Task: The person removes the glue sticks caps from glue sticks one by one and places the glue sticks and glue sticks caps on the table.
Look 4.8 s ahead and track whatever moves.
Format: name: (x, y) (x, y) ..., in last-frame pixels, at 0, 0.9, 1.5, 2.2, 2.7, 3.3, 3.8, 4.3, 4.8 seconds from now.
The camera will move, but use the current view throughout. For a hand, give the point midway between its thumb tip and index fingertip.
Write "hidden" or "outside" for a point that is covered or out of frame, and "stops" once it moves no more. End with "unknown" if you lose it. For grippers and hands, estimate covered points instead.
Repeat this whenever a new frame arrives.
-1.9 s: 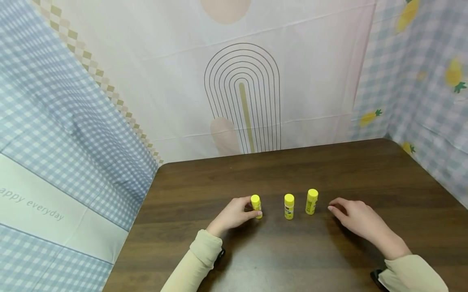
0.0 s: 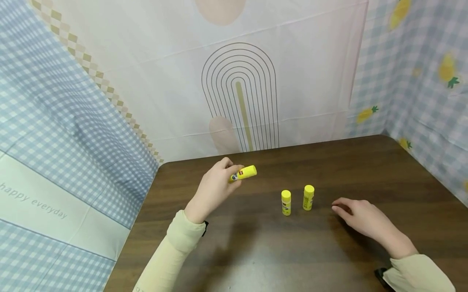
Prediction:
yellow glue stick: (241, 174) (269, 192) (276, 198) (278, 200) (276, 203) (280, 205) (277, 206) stops
yellow glue stick cap: (252, 171) (278, 191) (285, 197) (288, 201) (287, 203) (289, 205) stops
left hand: (242, 175) (266, 190) (271, 196) (273, 198) (275, 204) (273, 200) (274, 207) stops
right hand: (334, 207) (296, 189) (284, 201) (288, 204) (287, 208) (286, 212) (284, 208) (284, 211) (283, 212)

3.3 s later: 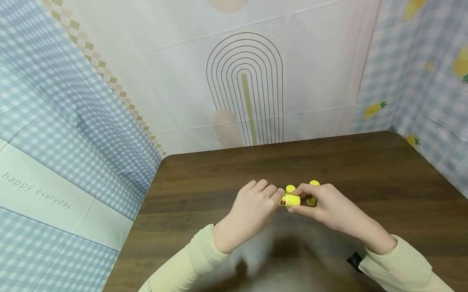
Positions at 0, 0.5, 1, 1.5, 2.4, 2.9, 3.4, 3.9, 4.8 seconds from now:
yellow glue stick: (285, 200) (283, 201) (283, 202) (282, 202) (279, 204) (279, 205) stops
left hand: (278, 195) (279, 202) (279, 202) (280, 202) (281, 207) (281, 208) stops

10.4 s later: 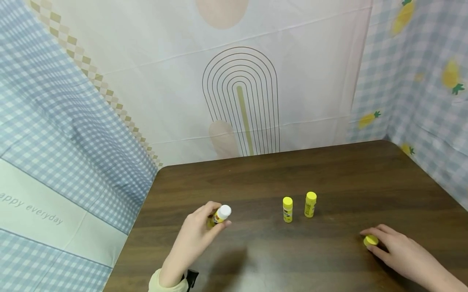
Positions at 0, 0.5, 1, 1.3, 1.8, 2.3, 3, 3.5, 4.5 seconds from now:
yellow glue stick: (220, 215) (186, 223) (183, 241) (183, 245) (187, 244) stops
left hand: (228, 218) (197, 224) (192, 239) (191, 244) (196, 244) (197, 243) (212, 224) (258, 209) (289, 208)

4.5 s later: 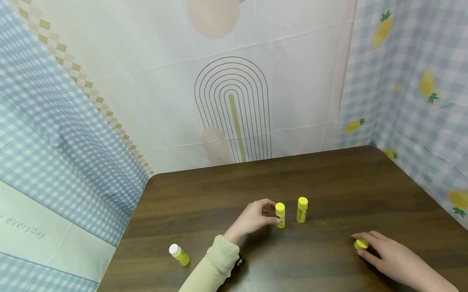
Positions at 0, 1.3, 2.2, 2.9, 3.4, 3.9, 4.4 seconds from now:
yellow glue stick: (280, 215) (275, 203) (250, 181) (252, 182) (257, 188) (269, 195) (267, 199)
left hand: (281, 214) (281, 209) (258, 184) (251, 183) (253, 189) (264, 195) (261, 199)
right hand: (354, 244) (353, 243) (353, 243) (354, 243) (349, 235) (292, 193) (272, 200)

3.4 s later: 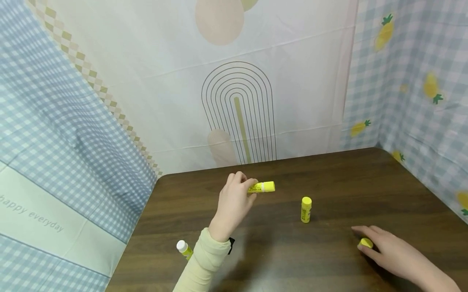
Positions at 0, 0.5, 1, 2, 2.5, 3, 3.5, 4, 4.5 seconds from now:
yellow glue stick: (261, 187) (273, 194) (270, 198) (271, 201) (271, 202) (270, 197) (271, 200) (270, 204) (281, 210)
left hand: (257, 188) (268, 194) (265, 198) (270, 202) (270, 205) (272, 200) (272, 204) (273, 207) (279, 211)
right hand: (354, 236) (295, 193) (276, 198) (279, 200) (279, 203) (283, 195) (282, 200) (283, 204) (287, 217)

